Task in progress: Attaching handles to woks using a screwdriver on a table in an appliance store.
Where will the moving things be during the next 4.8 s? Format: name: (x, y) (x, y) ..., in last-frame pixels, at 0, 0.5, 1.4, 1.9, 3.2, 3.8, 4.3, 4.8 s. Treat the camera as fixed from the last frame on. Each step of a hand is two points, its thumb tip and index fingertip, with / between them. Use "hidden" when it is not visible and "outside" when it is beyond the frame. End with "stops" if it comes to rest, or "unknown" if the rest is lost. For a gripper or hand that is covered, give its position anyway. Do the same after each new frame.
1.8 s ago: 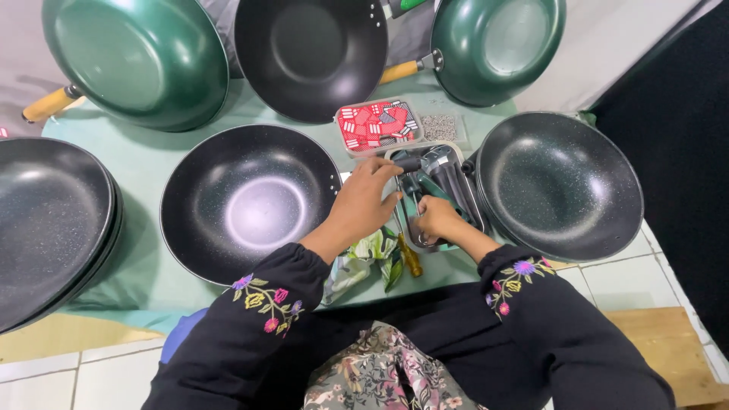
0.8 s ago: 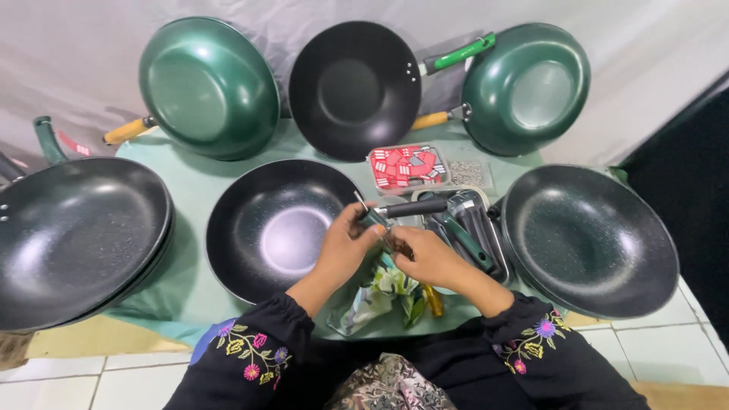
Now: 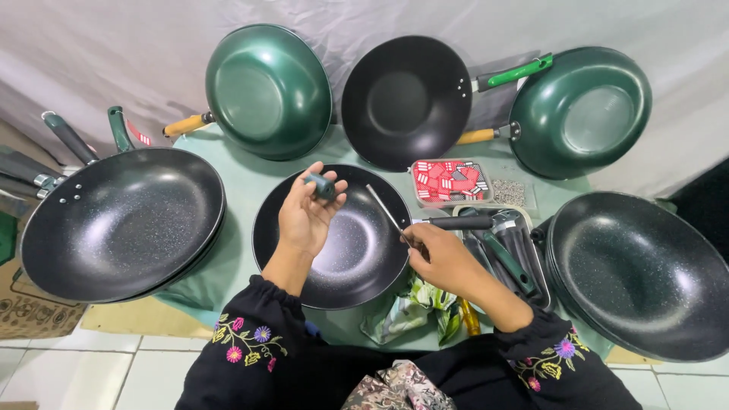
long metal eye bolt: (388, 214) (384, 225) (384, 209) (408, 210) (378, 216) (376, 206) (373, 215) (381, 221)
dark green handle end cap: (320, 187) (344, 209) (328, 210) (351, 224) (335, 212) (330, 205) (326, 189) (346, 193)
left hand: (313, 183)/(320, 166) (368, 204)/(365, 189) (340, 196)/(332, 192) (368, 217)/(363, 211) (350, 200)/(356, 188) (329, 198)/(323, 175) (314, 181)/(315, 170) (364, 203)/(329, 169)
right hand: (412, 249)/(404, 240) (399, 255)/(393, 244) (419, 224)/(424, 215) (443, 209)/(447, 200) (403, 239)/(395, 237) (414, 227)/(406, 227) (414, 229)/(406, 228) (408, 234)/(400, 234)

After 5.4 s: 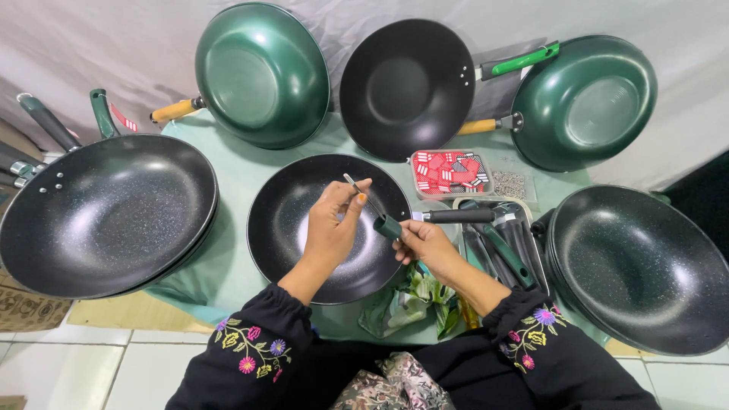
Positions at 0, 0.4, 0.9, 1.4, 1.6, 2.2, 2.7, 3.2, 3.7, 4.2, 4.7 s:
long metal eye bolt: (369, 202) (371, 216) (372, 218) (373, 199) (403, 198) (468, 216) (525, 211) (532, 216) (519, 213) stops
dark green handle end cap: (388, 227) (375, 241) (375, 242) (402, 215) (435, 201) (498, 210) (556, 210) (562, 214) (504, 215) (498, 218) (498, 219)
left hand: (362, 195)/(370, 182) (367, 200)/(365, 187) (372, 204)/(363, 189) (334, 183)/(337, 175) (359, 196)/(361, 191) (423, 225)/(425, 222) (439, 224)/(442, 217) (421, 233)/(422, 217) stops
right hand: (400, 231)/(390, 231) (386, 258)/(375, 239) (376, 262)/(371, 251) (415, 217)/(410, 215) (451, 201)/(446, 196) (518, 201)/(519, 195) (571, 201)/(581, 193) (578, 204)/(588, 198) (514, 205)/(521, 204) (507, 206)/(513, 207) (507, 207)/(511, 208)

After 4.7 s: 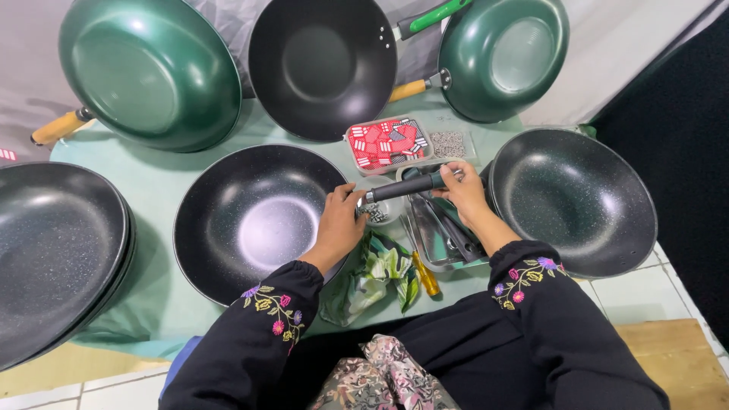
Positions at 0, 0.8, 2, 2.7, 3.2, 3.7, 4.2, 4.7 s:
left hand: (364, 214)/(361, 194) (365, 215)/(363, 195) (364, 214)/(363, 194) (364, 216)/(361, 198) (366, 226)/(362, 202) (365, 233)/(354, 199) stops
right hand: (446, 165)/(451, 165) (438, 194)/(439, 172) stops

